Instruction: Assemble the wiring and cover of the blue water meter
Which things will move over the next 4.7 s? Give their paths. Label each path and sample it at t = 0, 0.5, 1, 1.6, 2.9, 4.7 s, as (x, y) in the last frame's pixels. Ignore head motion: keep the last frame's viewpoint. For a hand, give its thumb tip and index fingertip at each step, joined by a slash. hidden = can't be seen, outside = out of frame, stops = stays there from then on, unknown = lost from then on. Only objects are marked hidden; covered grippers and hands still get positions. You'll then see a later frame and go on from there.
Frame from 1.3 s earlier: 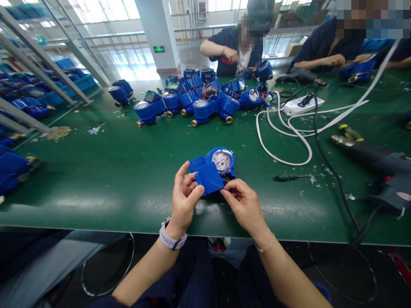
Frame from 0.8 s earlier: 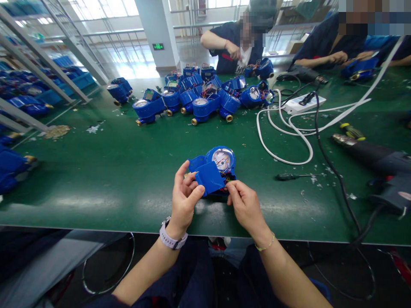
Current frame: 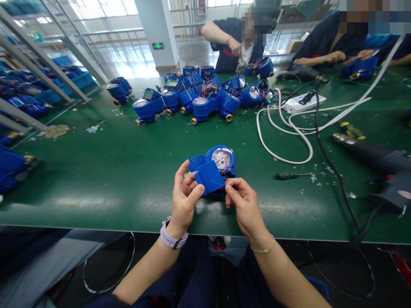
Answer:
right hand: (225, 185)/(226, 187) (247, 178)/(247, 183) (229, 191)/(226, 189) (231, 187)/(227, 189) (221, 185)/(220, 189) (380, 201)/outside

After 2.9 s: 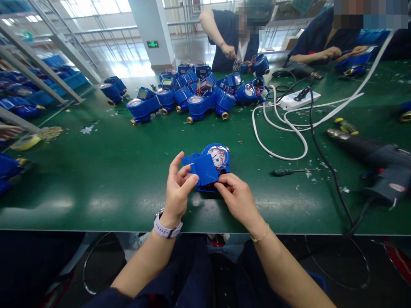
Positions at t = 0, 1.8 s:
right hand: (217, 183)/(215, 187) (373, 194)/outside

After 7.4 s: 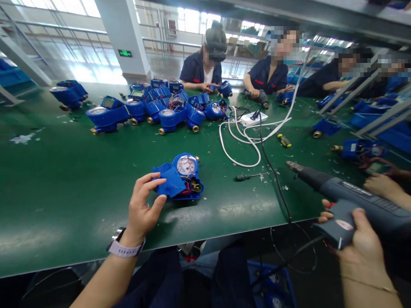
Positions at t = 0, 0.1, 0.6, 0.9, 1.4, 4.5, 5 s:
gray heat gun: (350, 201) (342, 200) (321, 181) (308, 170) stops
left hand: (165, 192)/(165, 181) (171, 195)/(165, 181) (169, 192)/(154, 175) stops
right hand: (356, 210)/(335, 203) (344, 202)/(323, 199) unknown

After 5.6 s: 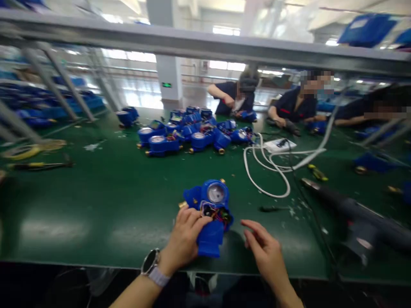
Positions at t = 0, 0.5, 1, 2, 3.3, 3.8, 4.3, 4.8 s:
gray heat gun: (362, 217) (362, 217) (365, 216) (410, 228) (358, 203) stops
blue-handled cutting pliers: hidden hidden hidden (351, 218) (364, 226) (333, 251) (269, 303) (242, 236)
small black screwdriver: (272, 209) (273, 210) (256, 209) stops
left hand: (203, 232)/(213, 220) (199, 234)/(213, 222) (201, 234)/(213, 225) (207, 237)/(209, 226) (211, 240)/(212, 224) (213, 245)/(213, 222) (214, 245)/(213, 223) (216, 247)/(214, 223)
right hand: (246, 233)/(241, 226) (275, 216)/(277, 205) (343, 232)/(363, 229) (389, 235)/outside (366, 214)/(361, 214) (343, 242)/(305, 223) outside/(247, 291) (240, 239)/(236, 226)

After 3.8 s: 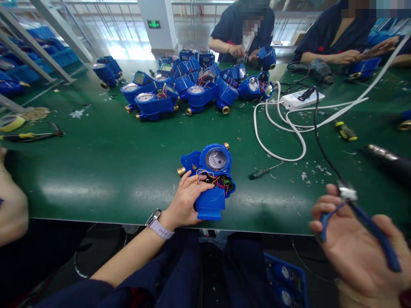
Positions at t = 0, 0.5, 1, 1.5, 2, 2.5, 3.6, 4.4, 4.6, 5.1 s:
blue-handled cutting pliers: (353, 216) (271, 267) (245, 201) (239, 196) (241, 196) (239, 195) (245, 201) (240, 197) (237, 198) (238, 204)
right hand: (374, 208)/(322, 186) (295, 281)/(246, 255) (242, 204)/(239, 191) (239, 195)/(235, 188) (241, 197)/(234, 185) (245, 195)/(234, 187) (253, 202)/(255, 207) (259, 202)/(247, 194) (258, 209)/(242, 197) (250, 211)/(255, 218)

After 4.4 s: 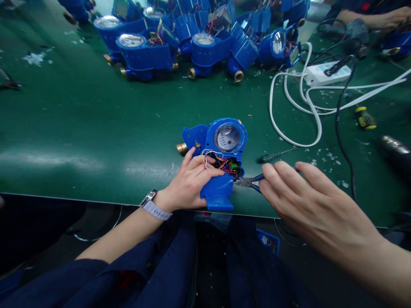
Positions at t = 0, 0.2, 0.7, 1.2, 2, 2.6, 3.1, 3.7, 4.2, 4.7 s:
blue-handled cutting pliers: (252, 183) (251, 185) (250, 192) (251, 206) (253, 190) (253, 187) (249, 189) (241, 199) (249, 183) (246, 183)
right hand: (281, 193)/(261, 181) (284, 202)/(257, 184) (269, 202)/(271, 208) (252, 212)/(261, 217) (273, 200)/(261, 184) (280, 203)/(262, 185) (276, 201)/(260, 188) (258, 203)/(259, 211) (270, 189)/(250, 177) (267, 184)/(247, 175)

